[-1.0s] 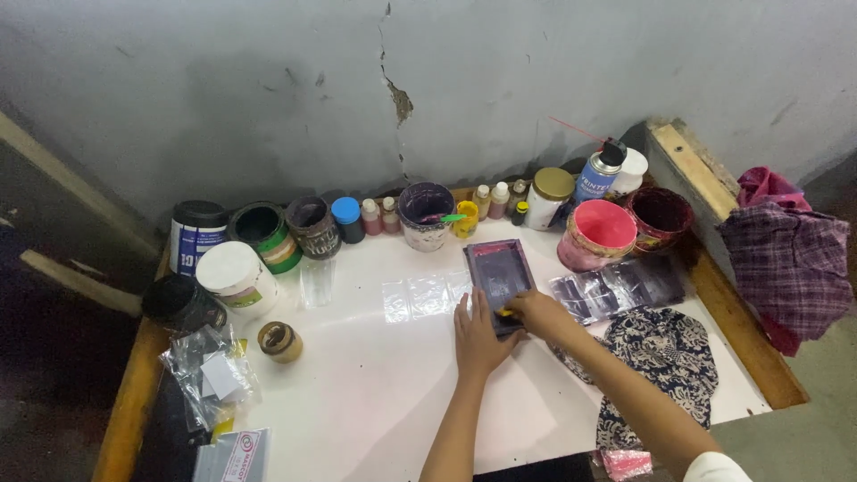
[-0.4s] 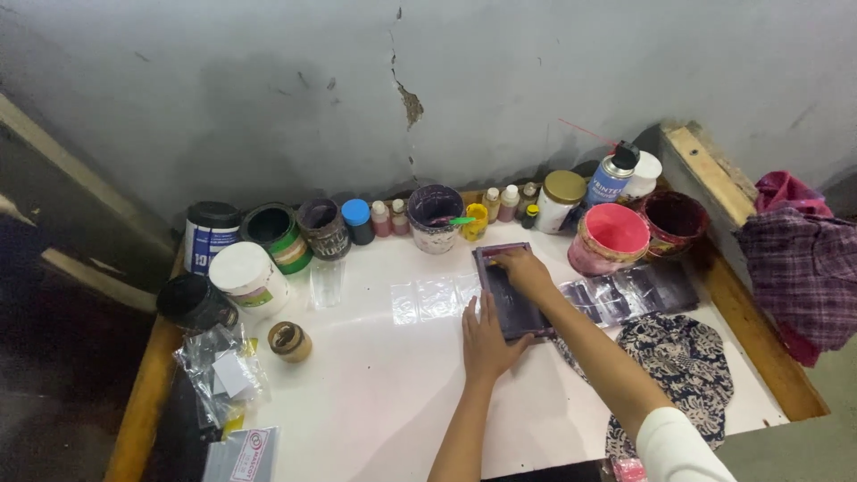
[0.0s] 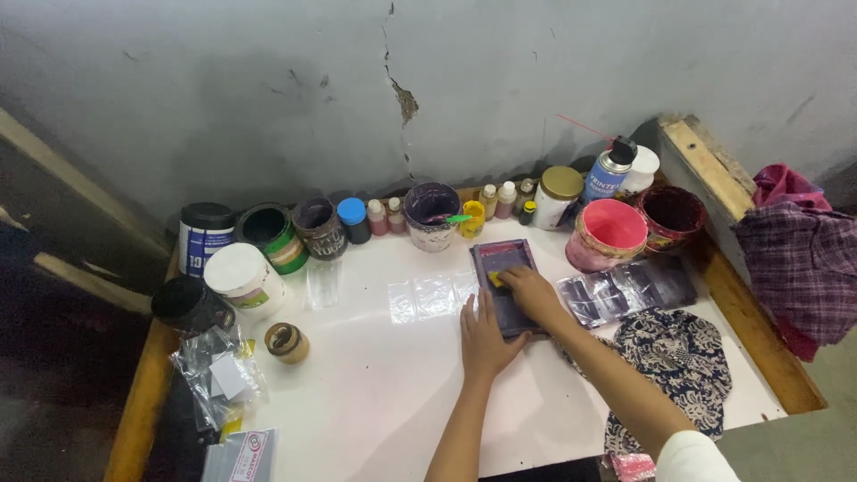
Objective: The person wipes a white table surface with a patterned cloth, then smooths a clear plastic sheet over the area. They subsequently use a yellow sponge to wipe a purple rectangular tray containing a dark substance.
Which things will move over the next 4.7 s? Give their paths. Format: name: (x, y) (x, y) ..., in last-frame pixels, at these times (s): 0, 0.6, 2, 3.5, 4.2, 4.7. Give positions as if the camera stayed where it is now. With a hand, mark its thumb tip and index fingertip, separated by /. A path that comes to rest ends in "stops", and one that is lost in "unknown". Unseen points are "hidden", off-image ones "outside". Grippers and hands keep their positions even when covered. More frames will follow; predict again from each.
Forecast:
small yellow sponge squeegee: (497, 278) (512, 312) (506, 288) (510, 298) (504, 277) (511, 309)
left hand: (530, 334)/(489, 292) (534, 337)/(490, 294) (532, 336)/(490, 294) (491, 325)/(486, 271) (486, 318)/(490, 273) (491, 325)/(487, 273)
right hand: (507, 280)/(498, 278) (518, 313)/(510, 311) (511, 290)/(508, 289) (515, 300)/(509, 302) (515, 276)/(507, 276) (527, 311)/(516, 309)

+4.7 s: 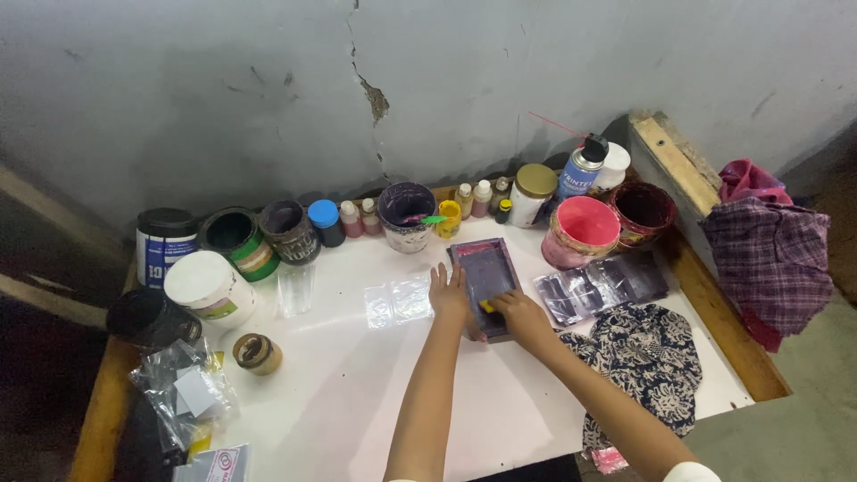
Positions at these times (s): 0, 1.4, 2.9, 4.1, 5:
small yellow sponge squeegee: (487, 307) (489, 321) (499, 317) (505, 321) (508, 320)
left hand: (467, 323)/(462, 272) (470, 328)/(466, 272) (467, 324)/(466, 271) (454, 325)/(445, 314) (448, 325)/(442, 314)
right hand: (503, 308)/(492, 306) (497, 321)/(488, 322) (512, 319)/(502, 318) (514, 296)/(519, 293) (519, 296)/(522, 293)

